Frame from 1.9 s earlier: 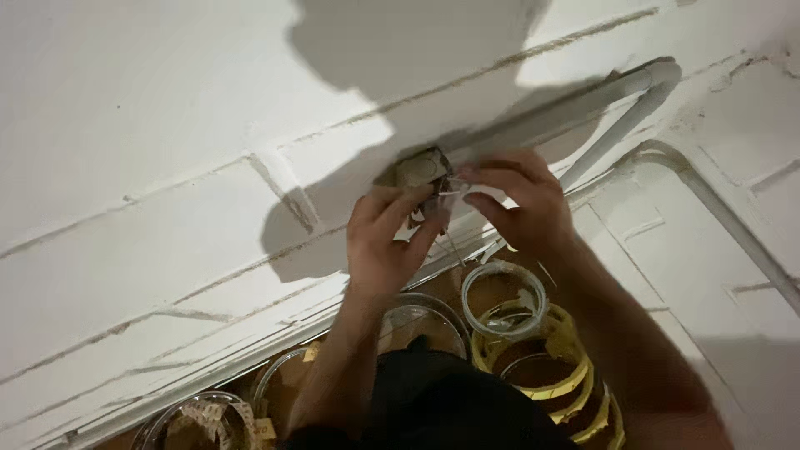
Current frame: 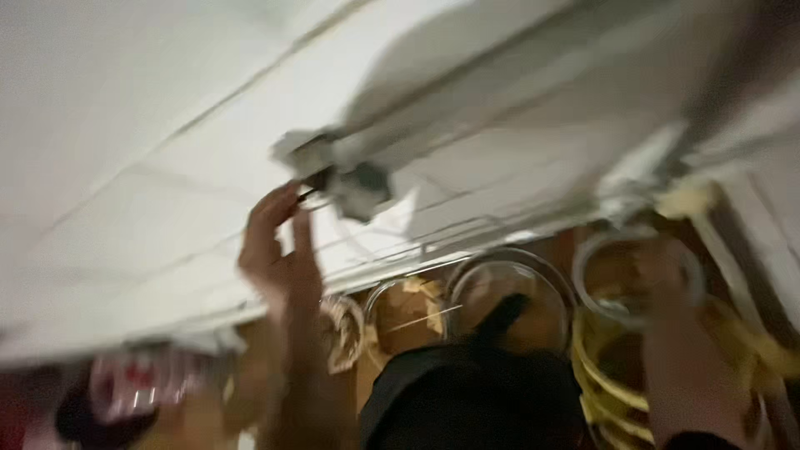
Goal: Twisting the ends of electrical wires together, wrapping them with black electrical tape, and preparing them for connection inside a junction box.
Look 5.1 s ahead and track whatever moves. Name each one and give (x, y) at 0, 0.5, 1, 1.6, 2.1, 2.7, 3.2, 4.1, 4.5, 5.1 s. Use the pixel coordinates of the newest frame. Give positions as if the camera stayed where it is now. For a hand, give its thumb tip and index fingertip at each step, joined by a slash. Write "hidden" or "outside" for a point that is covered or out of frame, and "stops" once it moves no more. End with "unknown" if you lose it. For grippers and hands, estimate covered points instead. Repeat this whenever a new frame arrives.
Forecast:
white electrical wire: (315, 204) (334, 233) (330, 238) (340, 250) (347, 251) (343, 254) (350, 256) (342, 237) (336, 238) (333, 237)
left hand: (295, 215)/(296, 202) (304, 215)/(296, 205) (322, 203)/(303, 210) (329, 183)/(313, 179) (325, 187)/(318, 188) (325, 198)/(317, 190) (337, 204)/(319, 188) (321, 208)/(306, 207) (323, 188)/(288, 182) (310, 184)/(294, 177)
right hand: (627, 268)/(630, 257) (630, 222)/(637, 238) (646, 238)/(657, 244) (652, 258)/(663, 270) (636, 239)/(637, 231) (644, 217)/(649, 231) (652, 219)/(654, 235) (641, 217)/(639, 234) (623, 219)/(627, 239) (632, 218)/(634, 225)

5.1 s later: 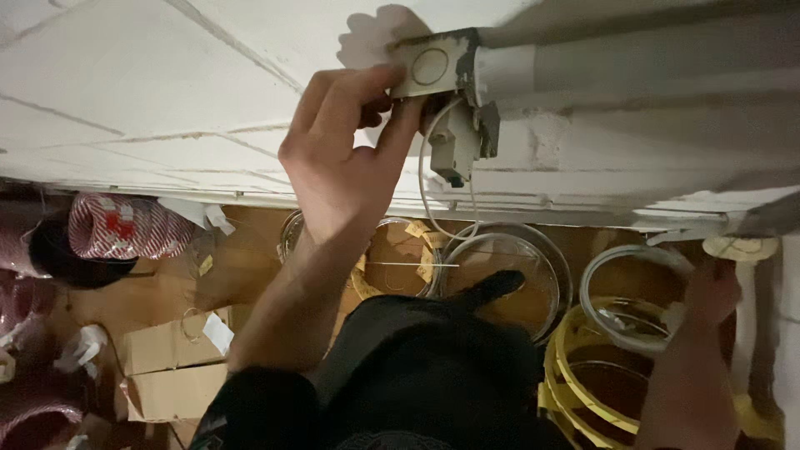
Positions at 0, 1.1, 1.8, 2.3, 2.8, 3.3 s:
white electrical wire: (422, 190) (416, 119) (405, 215) (410, 202) (413, 204) (403, 125)
left hand: (414, 97)/(401, 77) (404, 155)/(398, 134) (389, 157)/(392, 149) (401, 132)/(407, 127) (410, 123)/(411, 110) (373, 151)/(372, 147)
right hand: (716, 255)/(711, 262) (591, 342)/(603, 352) (656, 349)/(663, 334) (719, 295)/(712, 284) (695, 298)/(679, 302) (693, 294)/(683, 293)

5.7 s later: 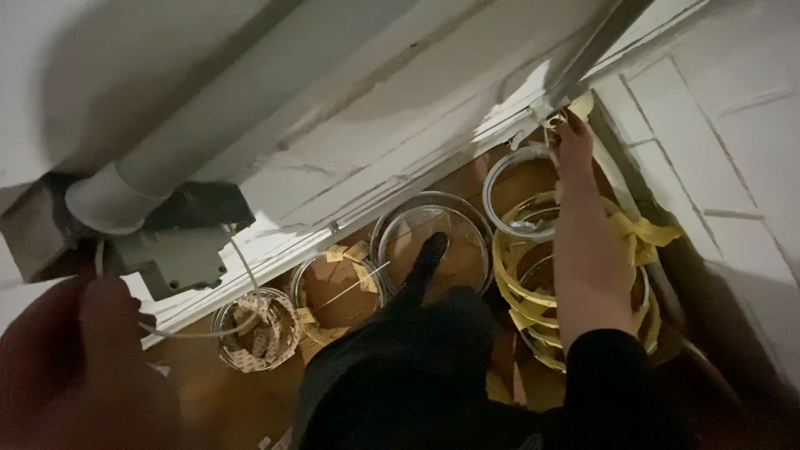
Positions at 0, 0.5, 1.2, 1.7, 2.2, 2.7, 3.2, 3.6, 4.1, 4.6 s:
white electrical wire: (188, 334) (122, 355) (135, 281) (166, 270) (156, 282) (212, 270) (228, 252) (222, 235) (220, 221) (215, 233)
left hand: (105, 301)/(109, 291) (123, 324)/(125, 277) (157, 305)/(135, 304) (181, 281)/(158, 276) (188, 291)/(148, 292) (258, 298)/(241, 298) (288, 263)/(277, 264) (272, 252)/(272, 247) (265, 236)/(264, 271) (256, 274)/(245, 288)
right hand: (559, 122)/(559, 110) (557, 129)/(553, 115) (557, 135)/(549, 148) (554, 122)/(552, 127) (558, 128)/(555, 153) (559, 122)/(553, 135) (556, 119)/(553, 141) (556, 130)/(554, 142) (555, 142)/(557, 167) (553, 130)/(554, 150)

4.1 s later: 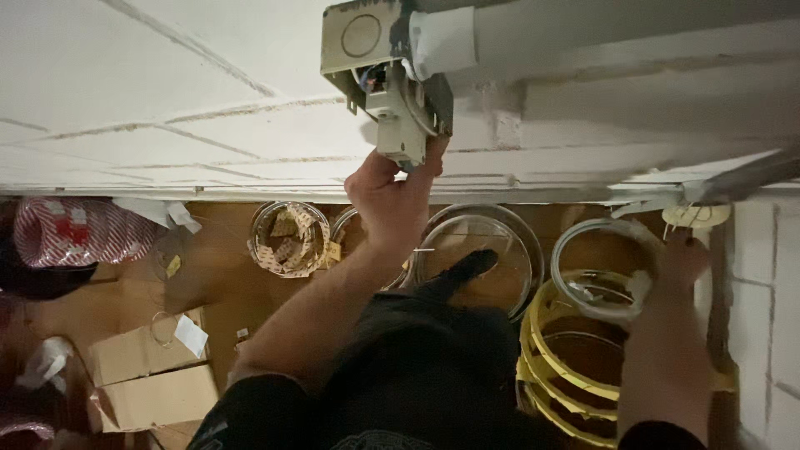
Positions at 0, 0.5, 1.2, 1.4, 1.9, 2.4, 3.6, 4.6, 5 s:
left hand: (443, 149)/(419, 180) (420, 177)/(403, 183) (516, 203)/(426, 114) (524, 184)/(433, 106) (520, 203)/(428, 124) (509, 191)/(442, 128) (529, 184)/(491, 151) (500, 212)/(405, 124) (426, 184)/(382, 171)
right hand: (688, 229)/(677, 254) (697, 217)/(684, 236) (697, 220)/(698, 225) (698, 218)/(695, 222) (708, 207)/(706, 214) (703, 221)/(695, 225) (581, 296)/(603, 283) (532, 404)/(547, 390) (548, 412)/(542, 413)

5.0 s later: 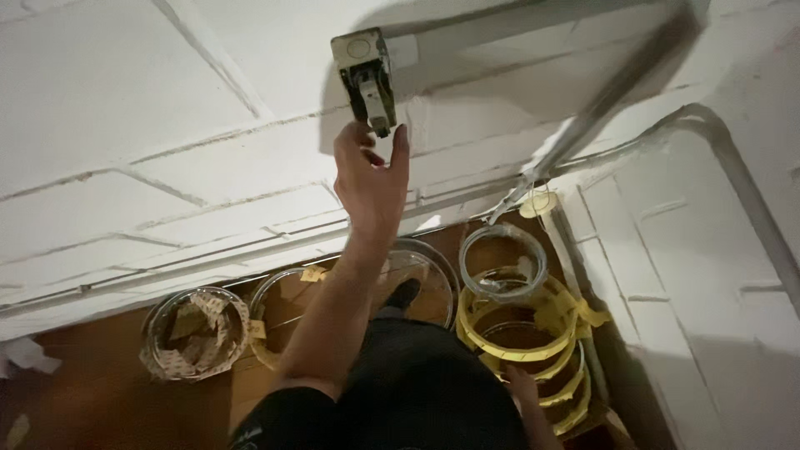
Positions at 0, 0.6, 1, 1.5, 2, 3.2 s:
left hand: (405, 137)/(374, 136) (386, 122)/(365, 123) (384, 119)/(370, 126) (390, 122)/(367, 124) (304, 162)/(326, 185) outside
right hand: (505, 362)/(501, 370) (481, 326)/(480, 335) (479, 312)/(478, 326) (496, 347)/(501, 348) (401, 383)/(390, 379) outside

